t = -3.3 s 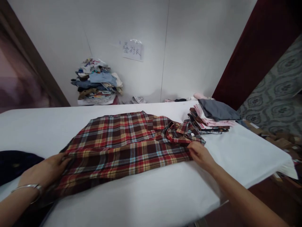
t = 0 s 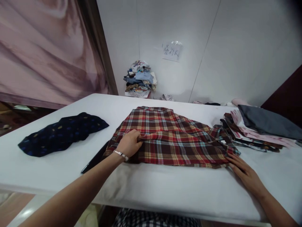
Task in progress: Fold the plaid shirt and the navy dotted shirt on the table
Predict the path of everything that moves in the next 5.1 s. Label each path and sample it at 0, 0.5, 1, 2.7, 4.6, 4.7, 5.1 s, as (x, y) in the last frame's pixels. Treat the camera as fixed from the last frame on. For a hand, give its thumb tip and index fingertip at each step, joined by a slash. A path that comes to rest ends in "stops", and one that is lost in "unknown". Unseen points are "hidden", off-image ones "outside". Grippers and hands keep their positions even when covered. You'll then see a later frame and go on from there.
red and brown plaid shirt: (165, 139) (163, 140) (160, 142) (155, 138) (157, 144) (158, 146) (168, 145)
left hand: (140, 142)/(139, 141) (135, 126)/(133, 128) (135, 118)/(129, 116) (132, 110)/(131, 108) (133, 120)/(132, 121) (135, 119)/(133, 121) (138, 140)/(139, 131)
right hand: (230, 165)/(225, 158) (227, 156)/(223, 152) (182, 116)/(182, 116) (200, 98)/(203, 99) (206, 114)/(206, 114) unknown

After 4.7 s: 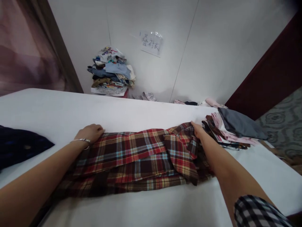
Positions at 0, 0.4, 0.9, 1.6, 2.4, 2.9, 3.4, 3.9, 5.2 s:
red and brown plaid shirt: (139, 161) (151, 161) (155, 160) (150, 155) (149, 159) (153, 164) (150, 164) (146, 161) (140, 159)
left hand: (104, 130)/(102, 132) (107, 164)/(110, 148) (100, 170)/(109, 162) (99, 115)/(103, 116) (91, 148)/(99, 146) (91, 146)/(102, 142) (82, 162)/(98, 154) (92, 146)/(98, 142) (141, 184)/(141, 166)

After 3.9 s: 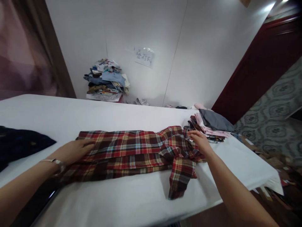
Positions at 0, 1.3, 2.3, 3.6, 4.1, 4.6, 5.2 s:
red and brown plaid shirt: (139, 153) (135, 151) (137, 155) (140, 154) (137, 153) (136, 152) (153, 152)
left hand: (92, 142)/(97, 140) (135, 167)/(135, 156) (171, 208)/(185, 193) (112, 135)/(107, 139) (105, 142)/(104, 141) (103, 139)/(100, 138) (96, 142)/(89, 142)
right hand: (190, 135)/(187, 134) (191, 159)/(189, 154) (185, 156)/(179, 146) (177, 129)/(176, 126) (170, 141)/(168, 136) (165, 144)/(164, 138) (165, 150)/(163, 142)

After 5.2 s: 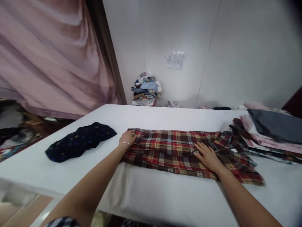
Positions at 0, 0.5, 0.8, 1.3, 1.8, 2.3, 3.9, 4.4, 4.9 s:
red and brown plaid shirt: (182, 153) (183, 153) (187, 153) (198, 154) (194, 153) (195, 154) (166, 151) (170, 151) (168, 152)
right hand: (195, 153)/(194, 145) (197, 154)/(195, 146) (198, 154)/(195, 146) (201, 151)/(198, 142) (201, 150)/(198, 143) (201, 150)/(198, 144) (188, 152)/(184, 145) (220, 143)/(224, 144) (204, 139)/(203, 135)

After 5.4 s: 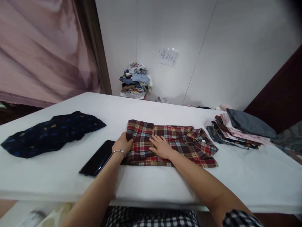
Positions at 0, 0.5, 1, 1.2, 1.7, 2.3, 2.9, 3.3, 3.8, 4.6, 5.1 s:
red and brown plaid shirt: (168, 144) (170, 146) (181, 145) (180, 145) (180, 145) (179, 147) (177, 149) (183, 125) (172, 146) stops
left hand: (132, 139)/(128, 134) (150, 128)/(146, 121) (171, 147)/(167, 138) (172, 151)/(169, 142) (172, 151)/(170, 143) (172, 133)/(171, 129) (183, 131)/(183, 122) unknown
right hand: (149, 148)/(148, 140) (166, 131)/(162, 130) (179, 140)/(179, 133) (179, 140)/(180, 131) (183, 141)/(183, 134) (204, 158)/(203, 156) (192, 152)/(188, 157) (202, 134)/(201, 128) (195, 161)/(190, 154) (195, 150)/(193, 146) (185, 155)/(184, 146)

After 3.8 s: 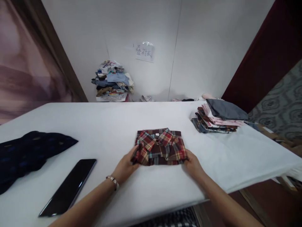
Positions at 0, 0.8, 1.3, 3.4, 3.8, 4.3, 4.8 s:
red and brown plaid shirt: (159, 148) (159, 147) (159, 146) (217, 106) stops
navy dotted shirt: (28, 154) (28, 154) (28, 154) (28, 154) (28, 154) outside outside
left hand: (139, 160)/(137, 141) (137, 144)/(138, 139) (157, 164)/(156, 145) (151, 157)/(153, 158) (151, 161)/(154, 160) (28, 172)/outside (18, 120)/(18, 117)
right hand: (184, 159)/(177, 153) (183, 148)/(180, 143) (173, 156)/(171, 146) (192, 132)/(193, 130) (151, 155)/(147, 153) stops

